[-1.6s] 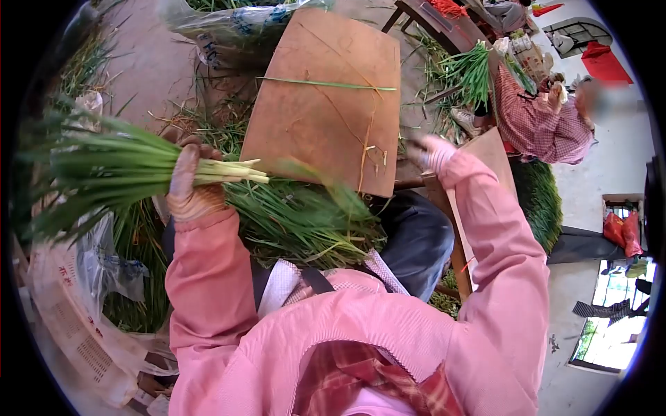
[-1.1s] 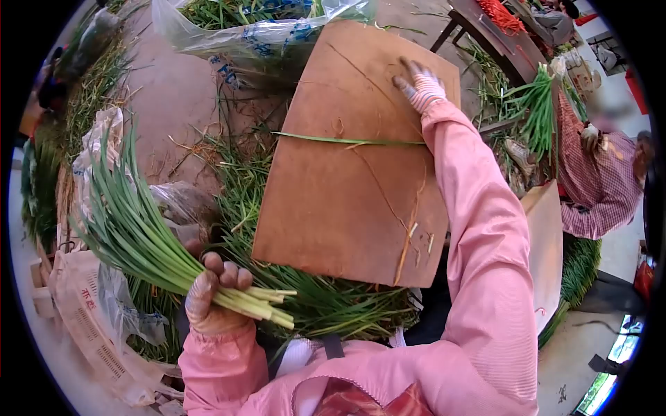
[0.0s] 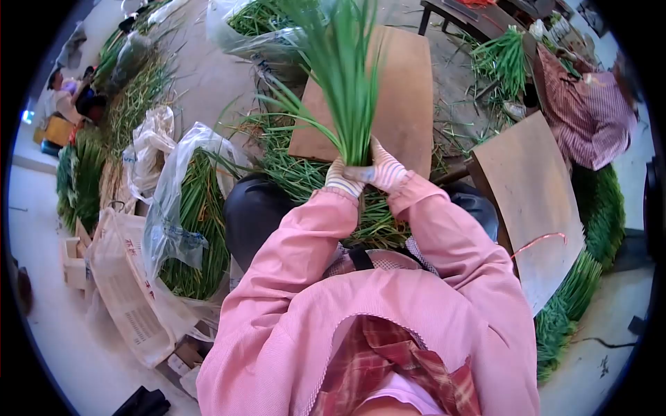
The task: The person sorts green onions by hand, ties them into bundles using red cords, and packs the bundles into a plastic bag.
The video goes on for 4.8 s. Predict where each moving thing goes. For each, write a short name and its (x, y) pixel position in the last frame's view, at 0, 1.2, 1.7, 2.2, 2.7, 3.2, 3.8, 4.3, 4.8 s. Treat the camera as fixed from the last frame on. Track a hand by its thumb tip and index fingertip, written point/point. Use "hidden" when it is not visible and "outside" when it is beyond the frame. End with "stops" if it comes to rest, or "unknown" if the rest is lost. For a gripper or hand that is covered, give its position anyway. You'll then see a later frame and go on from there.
trimmed green onion bunch: (349, 99) (317, 102) (364, 121) (412, 156) (494, 201) (470, 171) (449, 200) (444, 196) (420, 182)
left hand: (350, 151)/(361, 141) (349, 105)/(325, 87) (399, 113)/(364, 88) (428, 111)/(394, 86) (495, 193)/(485, 160) (472, 147)/(468, 148) (425, 121)/(413, 114) (428, 141)/(409, 116) (426, 138)/(402, 112)
right hand: (345, 175)/(353, 135) (409, 120)/(403, 96) (504, 165)/(489, 146) (546, 184)/(539, 157) (472, 238)/(489, 215) (514, 243)/(529, 234) (476, 240)/(487, 231) (457, 230)/(459, 217) (498, 199)/(472, 168)

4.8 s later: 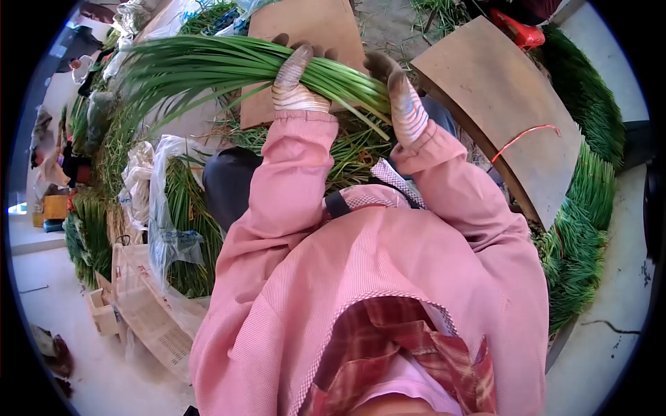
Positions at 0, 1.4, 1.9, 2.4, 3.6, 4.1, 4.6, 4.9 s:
trimmed green onion bunch: (260, 64) (526, 81) (516, 93) (511, 89) (371, 58) stops
clear plastic bag of green onions: (185, 218) (185, 218) (185, 218) (185, 218) (204, 213) (196, 212) (197, 210) (203, 210)
left hand: (305, 48)/(280, 41) (329, 3)/(336, 2) (261, 95)/(257, 93) (320, 149)/(321, 136) (152, 211)/(141, 210) (136, 204)/(125, 201) (196, 196)/(168, 189) (196, 196)/(172, 188)
right hand: (412, 72)/(384, 63) (554, 147)/(555, 118) (535, 152)/(553, 139) (520, 106)/(520, 101) (226, 168)/(225, 160) (190, 144)/(193, 130) (174, 175)/(174, 148) (176, 163)/(179, 153)

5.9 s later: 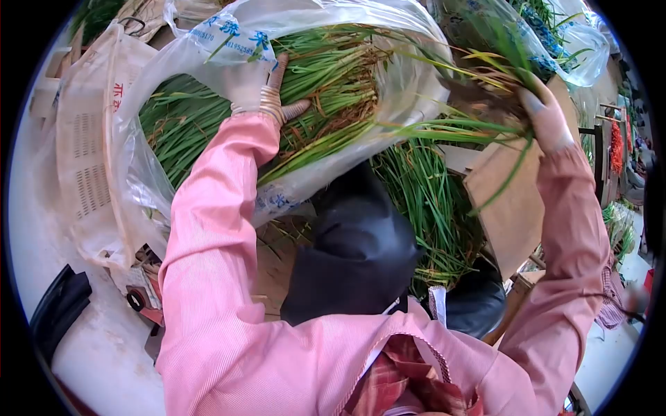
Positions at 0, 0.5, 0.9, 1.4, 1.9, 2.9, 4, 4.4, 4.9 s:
clear plastic bag of green onions: (281, 109) (281, 109) (281, 109) (280, 96) (286, 114) (260, 132) stops
untrimmed green onion bunch: hidden hidden (286, 81) (283, 47) (285, 80) (267, 136) (270, 125) (261, 111) (238, 136)
handful of loose wilted leaves: (489, 94) (436, 252) hidden hidden hidden hidden hidden hidden hidden
left hand: (301, 109)/(284, 56) (278, 104)/(276, 51) (299, 123)/(297, 60) (268, 67)/(271, 23) (276, 108)/(270, 64) (288, 153)/(282, 123) (332, 132)/(332, 130) (309, 112)/(322, 107) (241, 160)/(279, 119)
right hand: (519, 88)/(510, 70) (439, 301)/(450, 266) (348, 125)/(356, 121) (390, 92)/(387, 84) (379, 122)/(370, 115) (332, 149)/(330, 90) (362, 107)/(343, 51) (350, 102)/(342, 69) (303, 174)/(320, 135)

